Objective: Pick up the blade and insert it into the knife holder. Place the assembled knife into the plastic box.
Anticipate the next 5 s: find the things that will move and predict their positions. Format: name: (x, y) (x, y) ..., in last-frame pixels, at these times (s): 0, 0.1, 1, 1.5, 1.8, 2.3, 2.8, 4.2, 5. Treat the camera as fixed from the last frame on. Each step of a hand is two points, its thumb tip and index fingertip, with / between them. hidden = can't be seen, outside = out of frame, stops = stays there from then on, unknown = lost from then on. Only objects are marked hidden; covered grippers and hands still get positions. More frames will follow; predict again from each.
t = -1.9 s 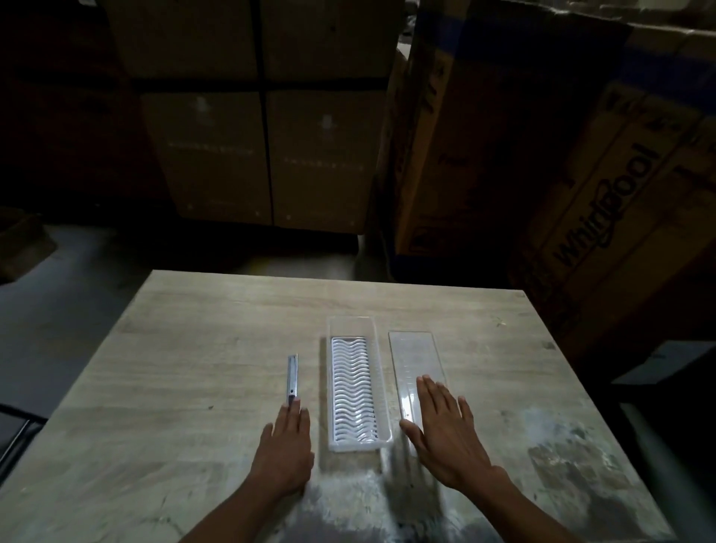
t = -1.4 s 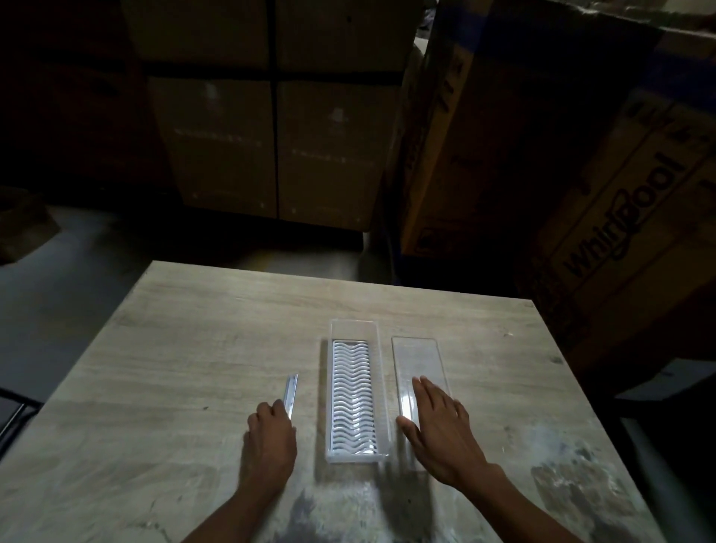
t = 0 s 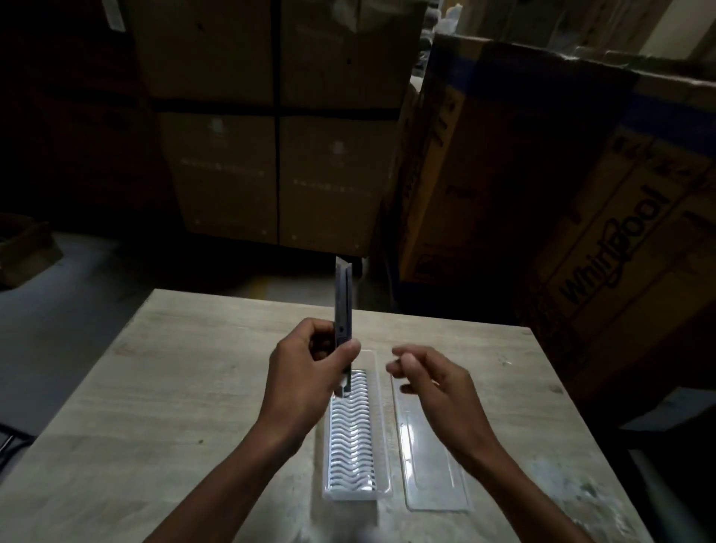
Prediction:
snap-off utility knife: (343, 327) (355, 321) (399, 312) (413, 331) (425, 331) (412, 331) (416, 326) (367, 391) (351, 420)
left hand: (354, 341)/(348, 330) (366, 333)/(356, 312) (410, 349)/(403, 286) (426, 372)/(421, 297) (433, 380)/(434, 309) (425, 374)/(422, 307) (430, 335)/(426, 293) (359, 388)/(363, 373) (317, 363)/(304, 336)
right hand: (403, 356)/(392, 350) (405, 329)/(392, 317) (404, 306)/(393, 296) (422, 276)/(428, 219) (441, 250)/(452, 189) (423, 275)/(433, 209) (413, 323)/(427, 250) (362, 419)/(372, 416) (354, 442)/(354, 435)

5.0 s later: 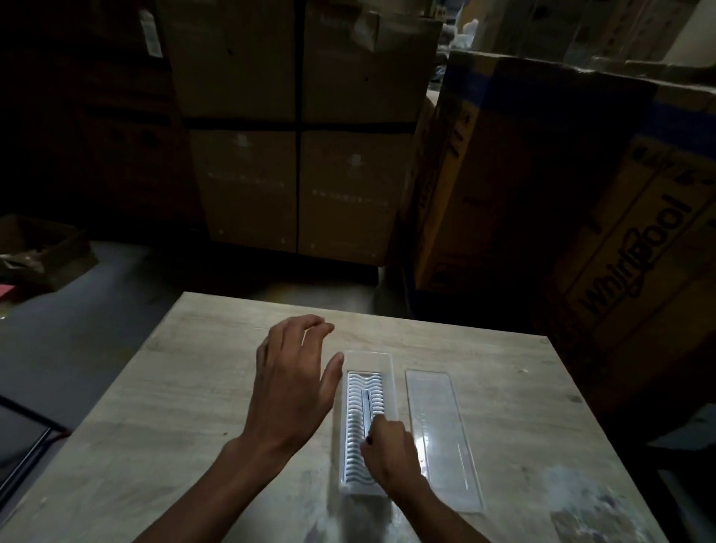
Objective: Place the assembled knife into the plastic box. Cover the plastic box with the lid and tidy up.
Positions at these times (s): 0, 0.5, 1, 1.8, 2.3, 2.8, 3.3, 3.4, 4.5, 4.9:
snap-off utility knife: (367, 416) (360, 419) (367, 419) (367, 421) (368, 418) (369, 431) stops
clear plastic lid: (441, 437) (441, 437) (441, 437) (441, 437) (441, 437) (441, 437) (441, 434) (440, 437) (377, 408) (372, 417)
left hand: (337, 356)/(325, 332) (328, 366)/(315, 342) (330, 385)/(319, 355) (345, 397)/(336, 365) (345, 403)/(335, 373) (359, 410)/(345, 381) (368, 438)/(357, 398) (363, 440)/(353, 400) (357, 426)/(341, 418) (363, 443)/(349, 426)
right hand: (370, 438)/(370, 432) (366, 436)/(363, 428) (368, 440)/(366, 431) (365, 440)/(367, 427) (364, 440)/(366, 425) (413, 414)/(415, 418) (404, 501)/(433, 484) (409, 499)/(433, 481) (412, 450)/(418, 427) (410, 466)/(407, 450)

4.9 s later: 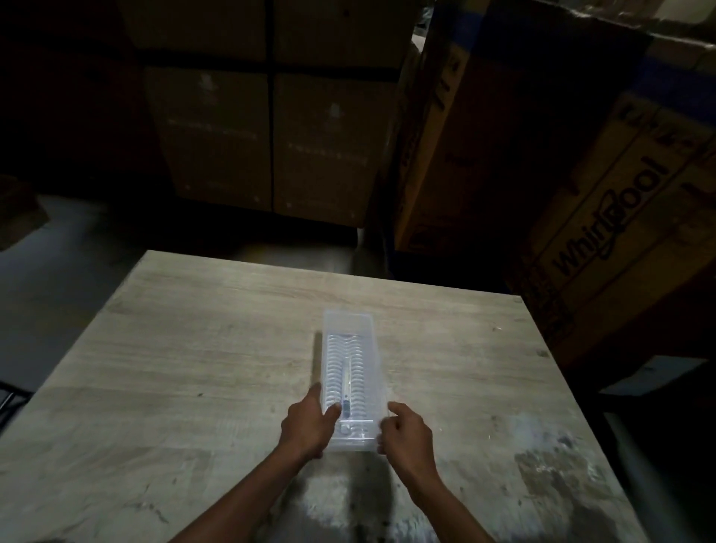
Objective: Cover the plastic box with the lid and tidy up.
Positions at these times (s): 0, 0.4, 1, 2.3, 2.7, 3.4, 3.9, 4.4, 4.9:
left hand: (342, 400)/(328, 384) (329, 425)/(319, 414) (328, 431)/(322, 436) (331, 419)/(320, 377) (330, 403)/(331, 354) (328, 390)/(331, 349) (328, 393)/(334, 335) stops
right hand: (387, 420)/(385, 405) (382, 435)/(382, 431) (382, 443)/(384, 444) (378, 439)/(381, 426) (370, 414)/(377, 372) (376, 418)/(374, 369) (376, 419)/(374, 366) (374, 419)/(377, 348) (375, 414)/(372, 333)

